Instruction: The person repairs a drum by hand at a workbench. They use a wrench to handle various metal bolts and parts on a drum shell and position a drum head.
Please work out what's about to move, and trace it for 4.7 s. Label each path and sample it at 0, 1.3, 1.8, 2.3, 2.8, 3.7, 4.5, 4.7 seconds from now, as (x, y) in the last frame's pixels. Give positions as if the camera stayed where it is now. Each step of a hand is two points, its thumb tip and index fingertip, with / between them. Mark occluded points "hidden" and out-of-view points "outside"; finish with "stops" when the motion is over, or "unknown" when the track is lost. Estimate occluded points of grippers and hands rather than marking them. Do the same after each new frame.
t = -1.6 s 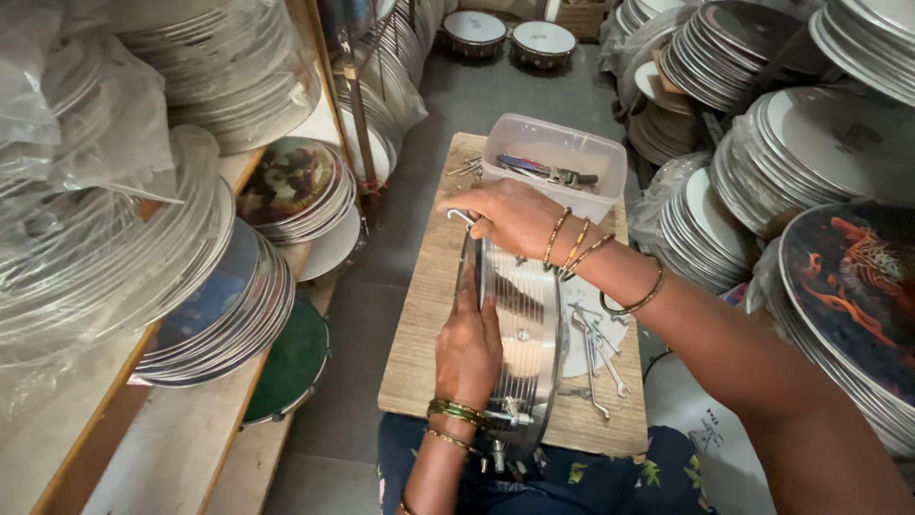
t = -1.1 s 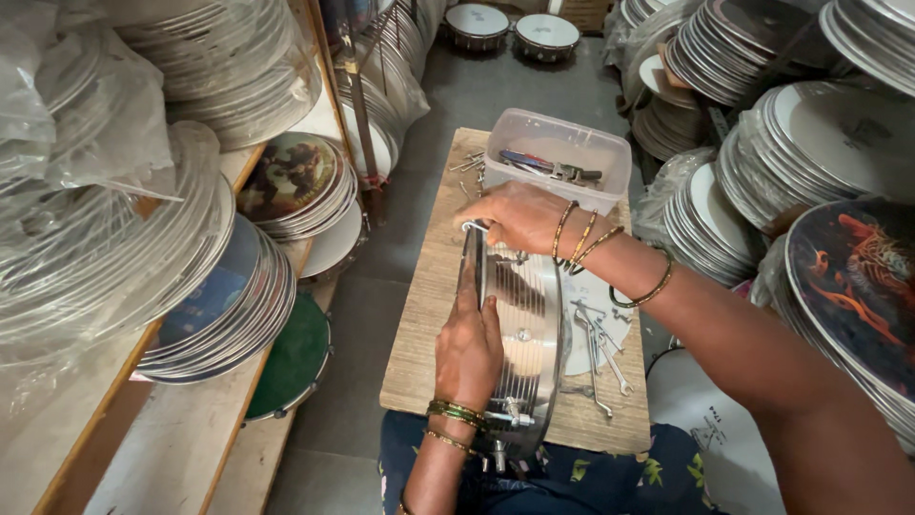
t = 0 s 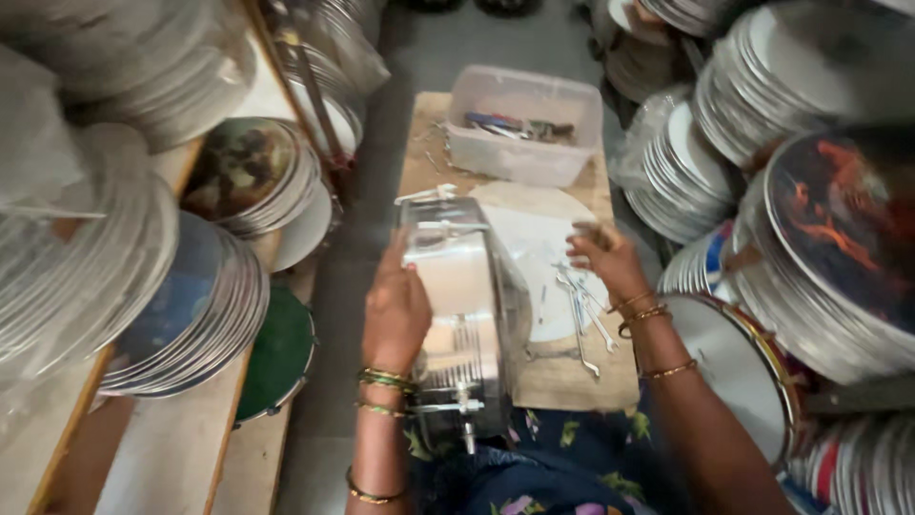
steel drum shell with head and rim: (460, 322) (464, 329) (477, 331) (482, 333) (480, 333) (481, 330) (469, 318) (466, 313)
metal tension hook bolt: (445, 226) (438, 229) (452, 227) (452, 237) (448, 237) (462, 257) (452, 280) (460, 303)
left hand: (410, 270)/(403, 231) (420, 277)/(373, 239) (441, 277)/(406, 232) (428, 246)/(423, 241) (414, 243)/(409, 245) (449, 293)/(417, 258) (434, 328)/(393, 285) (425, 326)/(383, 283)
right hand: (577, 242)/(574, 228) (478, 244)/(467, 224) (483, 239)/(482, 227) (483, 247)/(480, 220) (484, 252)/(480, 221) (497, 284)/(506, 235) (494, 310)/(480, 284) (532, 303)/(528, 273)

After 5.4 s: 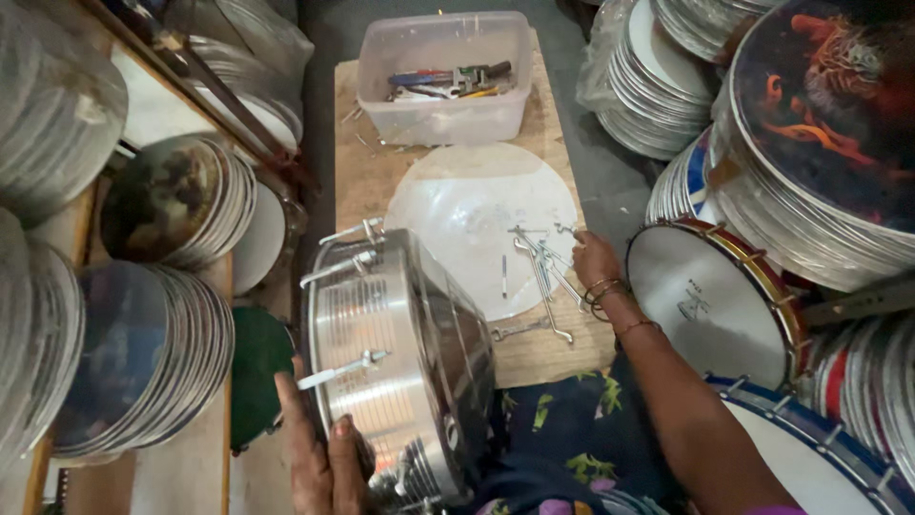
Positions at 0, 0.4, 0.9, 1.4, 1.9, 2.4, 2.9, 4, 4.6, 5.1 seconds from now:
steel drum shell with head and rim: (397, 365) (410, 367) (404, 374) (393, 401) (380, 428) (379, 427) (377, 429) (375, 429) (378, 430) (375, 436)
small metal nut: hidden hidden hidden (528, 268) (445, 356) (427, 372) (426, 374) (416, 385) (397, 402) (401, 396)
left hand: (331, 422)/(277, 378) (346, 428)/(298, 384) (352, 421)/(295, 374) (361, 433)/(324, 405) (349, 455)/(286, 402) (350, 459)/(304, 407) (358, 463)/(301, 411) stops
right hand: (575, 248)/(576, 236) (575, 251)/(565, 233) (574, 255)/(571, 252) (531, 277)/(528, 261) (457, 371)/(443, 346) (435, 385)/(424, 361) (430, 380)/(426, 363) (415, 395)/(414, 372) (464, 429)/(423, 357) (460, 421)/(423, 362)

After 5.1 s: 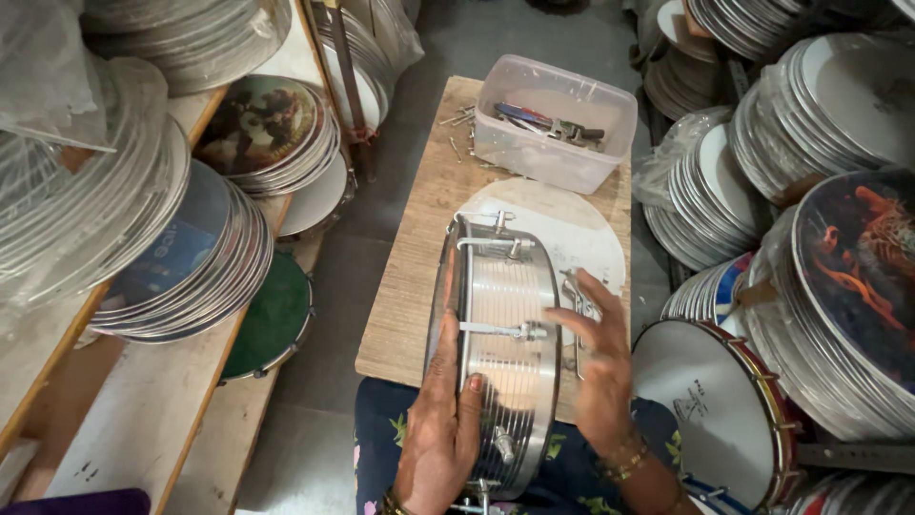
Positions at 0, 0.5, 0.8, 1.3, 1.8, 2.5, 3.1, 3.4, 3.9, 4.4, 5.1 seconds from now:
steel drum shell with head and rim: (502, 358) (503, 356) (502, 354) (502, 355) (496, 355) (494, 352) (491, 339) (482, 330) (469, 296) (478, 267) (512, 250)
small metal nut: (536, 332) (534, 331) (533, 330) (533, 331) (526, 327) (519, 322) (510, 295) (495, 260) (514, 171) stops
left hand: (472, 378)/(444, 318) (474, 377)/(445, 319) (474, 376)/(445, 317) (473, 380)/(446, 317) (471, 378)/(440, 318) (467, 376)/(435, 316) (463, 351)/(430, 290) (447, 383)/(417, 334) (443, 327)/(419, 293) (437, 268)/(407, 234) (484, 234)/(465, 192)
right hand: (608, 358)/(551, 316) (584, 363)/(544, 321) (576, 350)/(548, 321) (536, 342)/(540, 327) (531, 333)/(531, 324) (517, 339)/(526, 317) (518, 307)/(520, 298) (504, 267)/(504, 262) (528, 258)/(523, 225) (552, 332)/(548, 327) (587, 314)/(587, 310)

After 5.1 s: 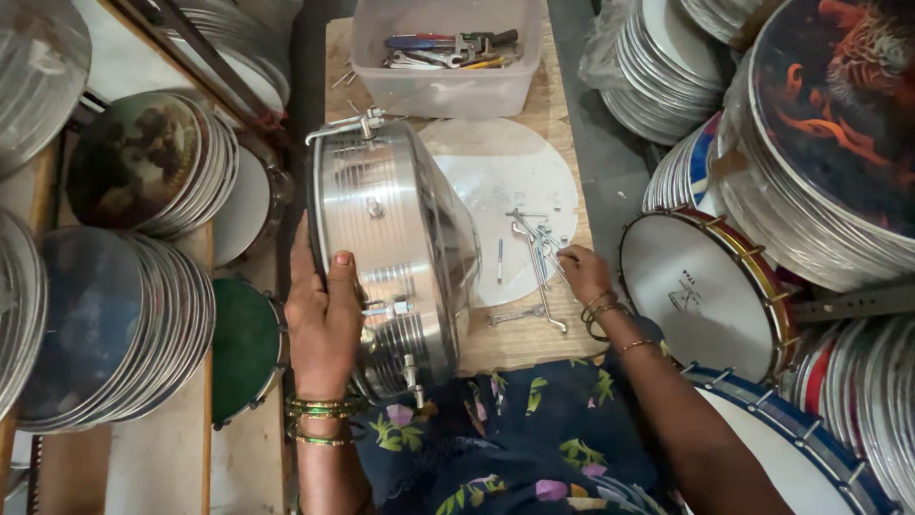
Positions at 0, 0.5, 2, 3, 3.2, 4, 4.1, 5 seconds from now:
steel drum shell with head and rim: (392, 257) (409, 264) (385, 325) (368, 340) (367, 338) (358, 333) (357, 332) (388, 291)
metal tension hook bolt: (558, 259) (545, 244) (381, 303) (347, 288) (346, 288) (337, 299) (336, 298) (359, 291)
left hand: (345, 256)/(311, 211) (366, 261)/(327, 221) (338, 321)/(344, 305) (298, 306)/(304, 294) (299, 303)/(292, 279) (321, 325)/(275, 291) (320, 325)/(272, 288) (336, 297)/(288, 260)
right hand: (559, 255)/(559, 250) (548, 256)/(552, 251) (394, 289)/(404, 245) (365, 318)/(363, 288) (365, 313)/(357, 286) (377, 303)/(369, 286) (373, 302)/(369, 281) (575, 246)/(577, 238)

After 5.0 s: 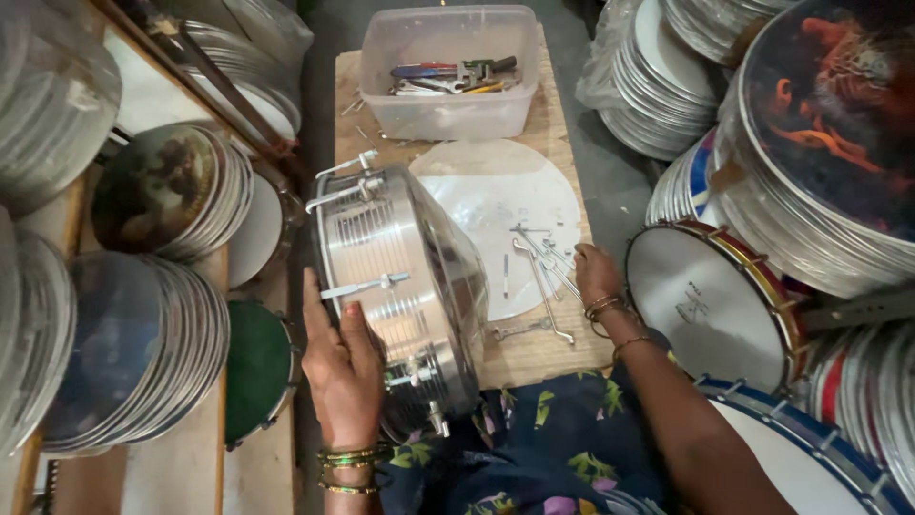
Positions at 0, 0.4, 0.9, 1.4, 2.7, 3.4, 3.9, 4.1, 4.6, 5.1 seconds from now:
steel drum shell with head and rim: (400, 298) (408, 293) (391, 318) (383, 335) (377, 341) (382, 339) (386, 333) stops
small metal nut: hidden hidden (467, 282) (402, 315) (417, 304) (414, 302) (410, 302) (411, 300) (404, 298) (410, 310)
left hand: (353, 303)/(307, 271) (358, 304)/(316, 268) (346, 326)/(304, 291) (343, 335)/(302, 303) (346, 344)/(294, 309) (348, 340)/(302, 306) (350, 333)/(311, 302) (356, 330)/(319, 297) (344, 331)/(300, 296) (352, 337)/(304, 302)
right hand: (577, 255)/(578, 248) (576, 257)/(580, 255) (470, 294)/(472, 276) (411, 324)/(407, 306) (419, 309)/(422, 290) (423, 300)/(420, 289) (413, 312)/(418, 294) (413, 306)/(418, 292) (412, 304)/(410, 291) (413, 284)/(425, 229)

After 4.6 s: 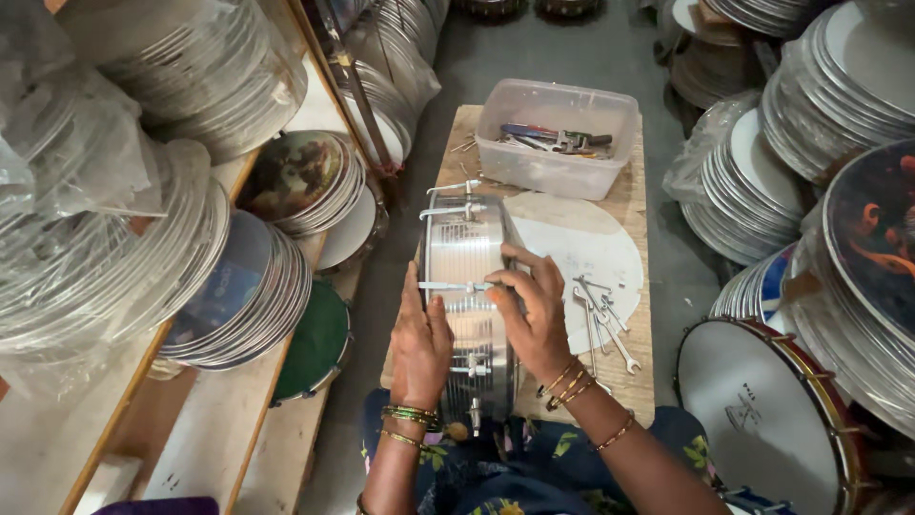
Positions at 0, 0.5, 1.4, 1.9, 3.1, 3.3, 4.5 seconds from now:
steel drum shell with head and rim: (469, 308) (470, 313) (459, 325) (470, 348) (478, 333) (478, 332) (481, 339)
small metal nut: (486, 286) (488, 297) (481, 318) (491, 330) (497, 310) stops
left hand: (435, 297)/(411, 262) (438, 305)/(410, 268) (434, 327)/(404, 291) (438, 342)/(413, 304) (454, 316)/(426, 279) (451, 318)/(424, 279) (453, 322)/(428, 287)
right hand: (492, 292)/(492, 282) (498, 275)/(516, 238) (480, 325)/(484, 308) (491, 339)/(497, 332) (502, 298)/(526, 247) (510, 288)/(535, 238) (511, 309)/(508, 304)

